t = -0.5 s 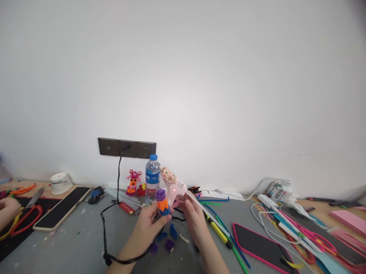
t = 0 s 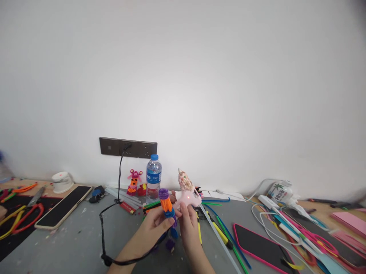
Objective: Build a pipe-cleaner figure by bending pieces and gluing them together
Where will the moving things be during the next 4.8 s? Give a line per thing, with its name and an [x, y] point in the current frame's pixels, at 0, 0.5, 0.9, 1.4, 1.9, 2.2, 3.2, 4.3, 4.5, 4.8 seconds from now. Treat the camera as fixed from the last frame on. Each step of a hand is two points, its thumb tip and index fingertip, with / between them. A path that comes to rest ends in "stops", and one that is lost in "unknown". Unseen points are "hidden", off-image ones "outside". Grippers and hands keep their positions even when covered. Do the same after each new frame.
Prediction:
pink hot glue gun: [188, 195] [185, 193] [180, 201] [177, 203] [177, 203] [177, 203] [180, 201] [160, 187] [101, 192] [44, 236]
orange, purple and blue pipe-cleaner figure: [166, 205] [149, 187] [150, 188] [155, 192] [155, 192] [155, 192] [156, 193] [159, 191] [160, 191] [161, 194]
left hand: [174, 214]/[180, 212] [159, 195]/[158, 191] [159, 196]/[158, 197] [164, 201]/[163, 200] [163, 201]/[162, 203] [163, 200]/[162, 202] [164, 200]/[164, 200] unknown
right hand: [182, 202]/[179, 211] [186, 197]/[177, 197] [177, 207]/[166, 210] [172, 210]/[169, 230] [172, 209]/[170, 227] [172, 209]/[171, 229] [174, 206]/[172, 226] [163, 196]/[153, 202] [101, 192]/[100, 199] [46, 262]/[57, 232]

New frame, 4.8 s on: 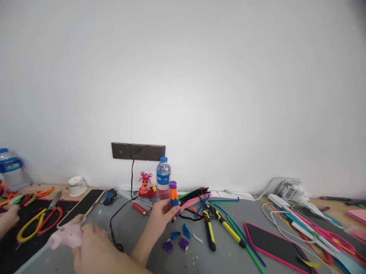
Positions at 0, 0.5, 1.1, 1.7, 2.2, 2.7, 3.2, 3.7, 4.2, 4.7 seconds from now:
pink hot glue gun: [70, 235] [89, 241] [85, 241] stops
orange, purple and blue pipe-cleaner figure: [173, 194] [169, 189] [168, 188] [165, 187] [168, 188] [171, 191] [174, 193] [176, 195] stops
blue pipe cleaner with curled ends: hidden hidden hidden hidden [178, 239] [199, 185] [198, 190] [201, 179] [201, 176] [199, 184]
left hand: [181, 205]/[182, 205] [175, 199]/[177, 197] [175, 198]/[175, 195] [172, 196]/[172, 199] [174, 198]/[175, 196] [177, 201]/[178, 204] [180, 202]/[182, 204] [183, 204]/[183, 206] [181, 204]/[183, 205] [178, 206]/[180, 200]
right hand: [73, 259]/[80, 232] [75, 255]/[83, 238] [186, 228]/[184, 234] outside [189, 244]/[183, 245] [197, 181]/[197, 188] [194, 191]/[200, 193] [201, 179]/[198, 183] [200, 174]/[202, 189] [198, 184]/[193, 191]

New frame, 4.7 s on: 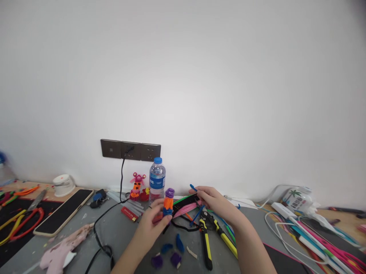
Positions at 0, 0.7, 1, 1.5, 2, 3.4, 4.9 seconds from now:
orange, purple and blue pipe-cleaner figure: [169, 203] [157, 193] [161, 197] [169, 203] [170, 204] [171, 207] [171, 208]
blue pipe cleaner with curled ends: [196, 190] [191, 191] [190, 188] [191, 184] [196, 179] [174, 192] [173, 194]
left hand: [170, 215]/[173, 206] [160, 203]/[162, 197] [164, 207]/[164, 202] [170, 215]/[172, 208] [172, 215]/[173, 209] [173, 219]/[176, 216] [175, 220]/[176, 218]
right hand: [194, 190]/[189, 197] [189, 192]/[188, 193] [188, 189]/[192, 189] [193, 181]/[191, 185] [199, 178]/[199, 177] [180, 190]/[181, 191] [179, 192]/[185, 199]

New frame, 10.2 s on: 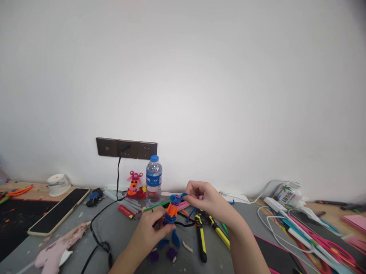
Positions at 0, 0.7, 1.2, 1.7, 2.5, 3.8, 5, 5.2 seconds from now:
orange, purple and blue pipe-cleaner figure: [172, 211] [169, 210] [169, 210] [169, 210] [159, 193] [166, 206] [169, 208] [169, 208]
blue pipe cleaner with curled ends: [178, 197] [173, 197] [174, 196] [174, 197] [167, 180] [178, 196] [182, 199] [182, 199]
left hand: [175, 223]/[170, 224] [173, 222]/[171, 219] [173, 222]/[172, 216] [173, 221]/[171, 215] [158, 203]/[160, 201] [161, 213]/[165, 201] [165, 212]/[166, 205] [165, 213]/[166, 205]
right hand: [184, 196]/[191, 201] [177, 196]/[184, 201] [182, 197]/[188, 200] [183, 199]/[188, 201] [188, 181]/[189, 186] [183, 201]/[175, 187] [185, 206]/[176, 188] [186, 203]/[177, 189]

